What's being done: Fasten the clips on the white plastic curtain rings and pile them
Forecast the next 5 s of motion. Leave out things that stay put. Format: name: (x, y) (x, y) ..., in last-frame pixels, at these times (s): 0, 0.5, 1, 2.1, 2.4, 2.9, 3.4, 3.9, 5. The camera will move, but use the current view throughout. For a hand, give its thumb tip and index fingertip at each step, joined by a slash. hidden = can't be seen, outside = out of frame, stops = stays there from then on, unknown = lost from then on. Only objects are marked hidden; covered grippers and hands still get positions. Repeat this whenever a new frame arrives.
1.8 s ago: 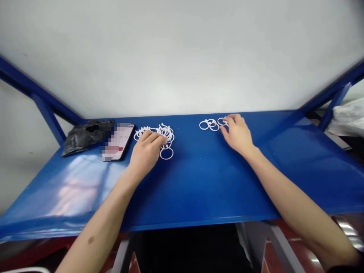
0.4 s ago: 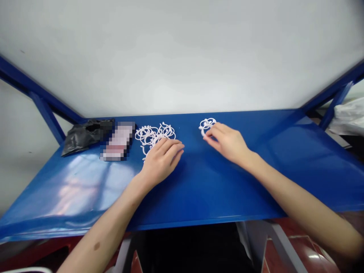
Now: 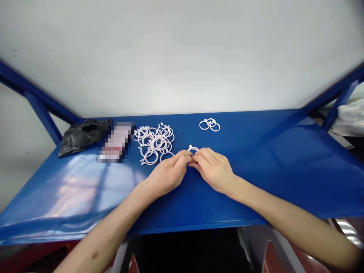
white plastic curtain ring: (215, 127) (215, 127) (215, 127) (217, 128) (208, 127) (196, 148) (193, 157) (182, 148) hidden
white plastic curtain ring: (204, 125) (204, 125) (204, 125) (204, 125) (204, 125) (204, 125) (204, 125) (204, 125) (192, 156)
left hand: (185, 163)/(193, 164) (190, 168)/(190, 168) (190, 159)/(187, 164) (169, 142)/(168, 140) (176, 147)/(177, 145) (192, 161)/(192, 155) (191, 161)/(187, 168) (182, 154)/(182, 155) (193, 162)/(190, 164)
right hand: (191, 161)/(193, 162) (196, 164)/(197, 165) (197, 157)/(197, 161) (216, 130)/(216, 131) (205, 127)/(206, 128) (199, 154)/(199, 153) (197, 161)/(197, 165) (201, 153)/(194, 148) (197, 163)/(194, 163)

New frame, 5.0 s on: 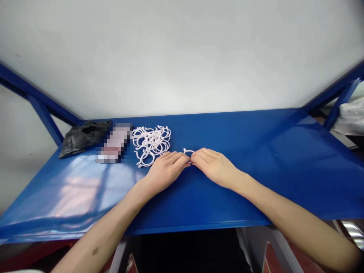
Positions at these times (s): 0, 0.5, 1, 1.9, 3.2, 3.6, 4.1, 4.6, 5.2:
white plastic curtain ring: (189, 156) (181, 146) hidden hidden hidden hidden hidden hidden hidden
white plastic curtain ring: hidden hidden (162, 164) hidden (177, 165) (178, 167) (186, 163) (187, 159) (187, 168)
left hand: (189, 163)/(186, 164) (176, 152)/(180, 157) (161, 142)/(166, 138) (188, 165)/(191, 160) (180, 161)/(183, 157) (179, 160)/(177, 159) (182, 156)/(178, 162) (184, 157)/(185, 156) (186, 163)/(188, 167)
right hand: (193, 163)/(191, 163) (193, 160)/(187, 154) (200, 153)/(200, 141) (200, 154)/(200, 142) (197, 156)/(193, 148) (193, 162)/(189, 156) (190, 163)/(191, 162) (194, 160)/(191, 159) (193, 168)/(190, 170)

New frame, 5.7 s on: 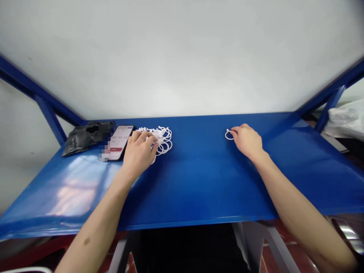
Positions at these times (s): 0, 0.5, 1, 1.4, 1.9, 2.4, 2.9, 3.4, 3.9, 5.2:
white plastic curtain ring: hidden (180, 148) (193, 156) (192, 162) (191, 167) (192, 166) (234, 133) stops
white plastic curtain ring: hidden hidden hidden hidden hidden hidden hidden (184, 149) (195, 153) (218, 136)
left hand: (159, 142)/(158, 141) (180, 156)/(181, 155) (187, 161)/(187, 157) (189, 161)/(189, 162) (186, 163)/(189, 169) (188, 163)/(188, 167) (161, 147)/(164, 144) (180, 159)/(184, 157) (185, 160)/(182, 156) (175, 150)/(176, 147)
right hand: (232, 131)/(230, 131) (202, 148)/(199, 144) (198, 156)/(197, 154) (196, 163)/(196, 164) (195, 168)/(193, 171) (194, 166)/(192, 168) (236, 131)/(233, 130) (197, 152)/(194, 145) (199, 155)/(195, 148) (218, 132)/(215, 132)

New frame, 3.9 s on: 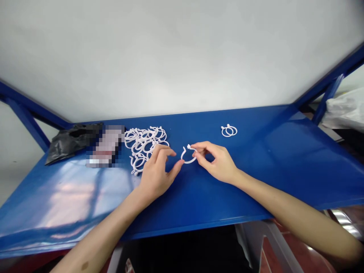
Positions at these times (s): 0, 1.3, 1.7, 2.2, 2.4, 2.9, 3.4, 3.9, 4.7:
white plastic curtain ring: (189, 155) (214, 134) (222, 128) stops
white plastic curtain ring: hidden hidden hidden (186, 156) (187, 155) (184, 166) (205, 142) (188, 162) (184, 161)
left hand: (181, 161)/(177, 158) (169, 151)/(171, 147) (162, 150)/(162, 145) (176, 162)/(185, 162) (180, 160)/(182, 152) (179, 161)/(188, 161) (159, 145)/(161, 144) (183, 159)/(187, 158) (183, 161)/(187, 150)
right hand: (195, 155)/(190, 148) (215, 129)/(211, 129) (221, 126)/(221, 121) (193, 157)/(188, 148) (193, 158)/(190, 150) (191, 169)/(184, 168) (206, 136)/(203, 136) (192, 160)/(188, 160) (190, 163)/(184, 165)

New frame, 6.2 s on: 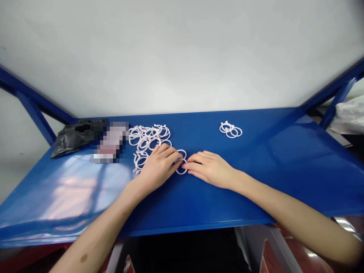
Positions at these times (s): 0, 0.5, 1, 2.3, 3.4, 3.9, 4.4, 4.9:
white plastic curtain ring: (181, 166) (187, 159) (187, 158) (226, 132) (223, 134) stops
white plastic curtain ring: (180, 156) (173, 151) (173, 151) (179, 151) (185, 169) (189, 157) (188, 165) (231, 127)
left hand: (181, 161)/(181, 158) (176, 155)/(177, 151) (181, 155)/(182, 158) (177, 156)/(179, 156) (185, 159)/(189, 160) (183, 155)/(185, 152) (181, 160)/(185, 164) (169, 149)/(168, 147)
right hand: (189, 172)/(184, 167) (194, 164)/(192, 162) (193, 166)/(189, 159) (229, 125)/(229, 120) (191, 167)/(190, 170) (193, 159)/(192, 154) (193, 167)/(189, 170) (233, 124)/(231, 122)

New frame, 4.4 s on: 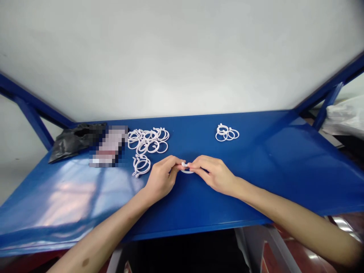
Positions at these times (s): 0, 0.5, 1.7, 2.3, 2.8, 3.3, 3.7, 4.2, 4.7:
white plastic curtain ring: (187, 168) (228, 130) (226, 132) (226, 132) hidden hidden hidden hidden hidden
white plastic curtain ring: hidden hidden (187, 159) (187, 166) (231, 128) stops
white plastic curtain ring: hidden hidden hidden hidden hidden (151, 148) (162, 146) (186, 160) (191, 166)
white plastic curtain ring: hidden hidden hidden hidden hidden hidden (160, 146) (183, 158) (182, 165)
left hand: (180, 163)/(184, 166) (168, 152)/(167, 149) (180, 157)/(181, 154) (181, 161)/(185, 162) (156, 149)/(154, 151) (156, 146)/(154, 150) (164, 149)/(164, 151) (187, 169)/(190, 170) (180, 160)/(180, 159)
right hand: (192, 170)/(188, 172) (230, 127)/(228, 125) (194, 161)/(190, 155) (192, 167)/(188, 168) (231, 125)/(229, 122) (232, 125)/(231, 125) (230, 124)/(227, 123) (191, 160)/(190, 158) (193, 160)/(190, 161)

